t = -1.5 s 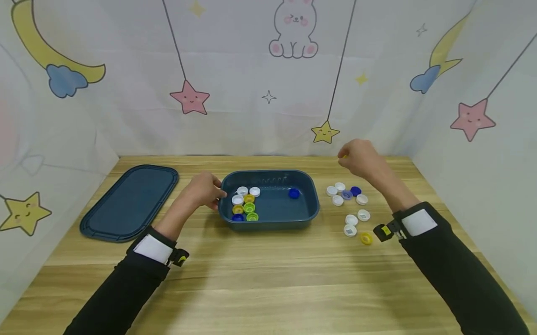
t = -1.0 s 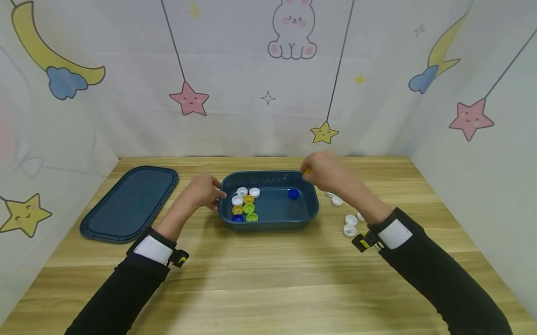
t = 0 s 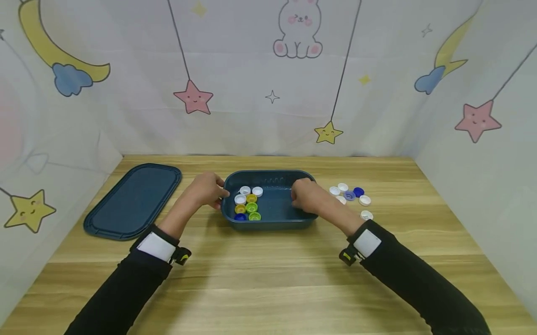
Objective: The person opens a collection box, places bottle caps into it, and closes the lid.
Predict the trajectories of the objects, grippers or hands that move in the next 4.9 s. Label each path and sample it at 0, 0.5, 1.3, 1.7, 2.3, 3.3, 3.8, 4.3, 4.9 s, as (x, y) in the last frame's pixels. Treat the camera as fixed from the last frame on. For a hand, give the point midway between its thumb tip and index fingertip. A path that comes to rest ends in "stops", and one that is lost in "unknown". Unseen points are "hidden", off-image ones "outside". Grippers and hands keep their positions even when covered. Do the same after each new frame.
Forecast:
white bottle cap: (365, 200) (365, 200) (365, 200) (365, 200) (365, 200) (358, 183) (355, 175) (326, 176) (299, 206)
right hand: (290, 204) (290, 205) (293, 184) (326, 171) (354, 188) (358, 196) (346, 178) (317, 179) (292, 207)

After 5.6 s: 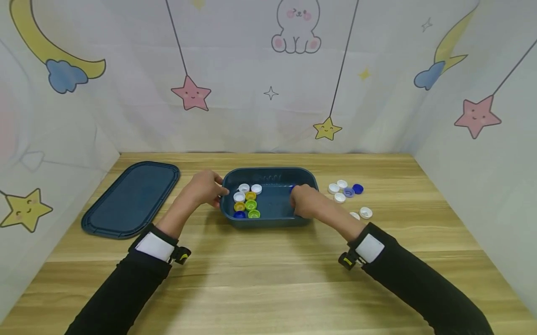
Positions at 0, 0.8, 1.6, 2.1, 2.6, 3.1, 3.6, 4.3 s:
dark blue bottle cap: (357, 189) (357, 189) (357, 189) (357, 189) (357, 189) (357, 187) (351, 168) (296, 173)
right hand: (293, 211) (289, 209) (325, 157) (344, 169) (348, 189) (349, 187) (340, 170) (289, 175)

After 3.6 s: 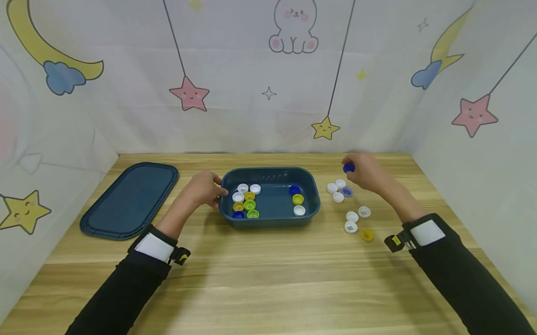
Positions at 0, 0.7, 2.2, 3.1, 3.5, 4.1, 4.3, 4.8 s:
dark blue bottle cap: (349, 167) (294, 173) (281, 184) (281, 191) stops
white bottle cap: (364, 211) (364, 211) (364, 211) (364, 211) (364, 211) (364, 211) (364, 211) (361, 187)
right hand: (339, 169) (287, 175) (273, 185) (328, 174) (341, 193) (350, 212) (351, 213) (347, 190)

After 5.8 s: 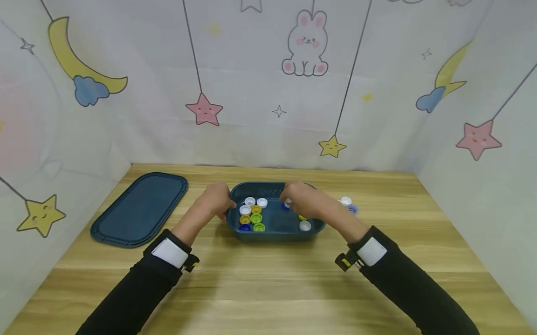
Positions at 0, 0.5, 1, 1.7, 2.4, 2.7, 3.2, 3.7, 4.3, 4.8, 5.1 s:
white bottle cap: (288, 203) (285, 212) stops
yellow bottle cap: (374, 251) (374, 251) (374, 251) (374, 251) (374, 251) (374, 251) (374, 251) (372, 249) (366, 223) (319, 202) (309, 208)
right hand: (280, 204) (278, 212) (279, 214) (284, 208) (341, 206) (354, 221) (356, 241) (358, 250) (353, 225) (310, 204) (295, 207)

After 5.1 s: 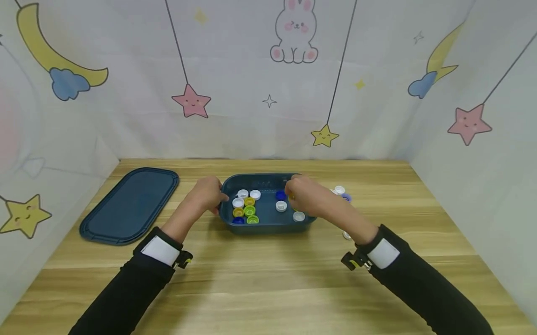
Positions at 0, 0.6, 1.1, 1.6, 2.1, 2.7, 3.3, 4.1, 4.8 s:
yellow bottle cap: (301, 200) (282, 211) (282, 211) (284, 215) stops
right hand: (287, 199) (276, 213) (274, 214) (278, 202) (303, 191) (333, 208) (339, 216) (338, 222) (322, 184)

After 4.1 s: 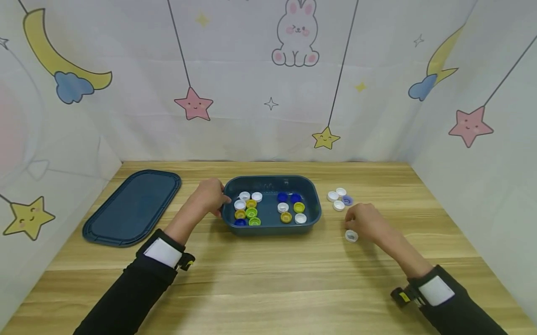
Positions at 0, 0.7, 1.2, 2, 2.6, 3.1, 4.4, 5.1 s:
white bottle cap: (352, 222) hidden hidden hidden (269, 198) stops
white bottle cap: (352, 235) (352, 235) (352, 235) (352, 235) (352, 235) (352, 235) (352, 235) (344, 223)
right hand: (339, 224) (324, 186) (281, 183) (260, 196) (260, 193) (284, 180) (334, 232) (335, 223)

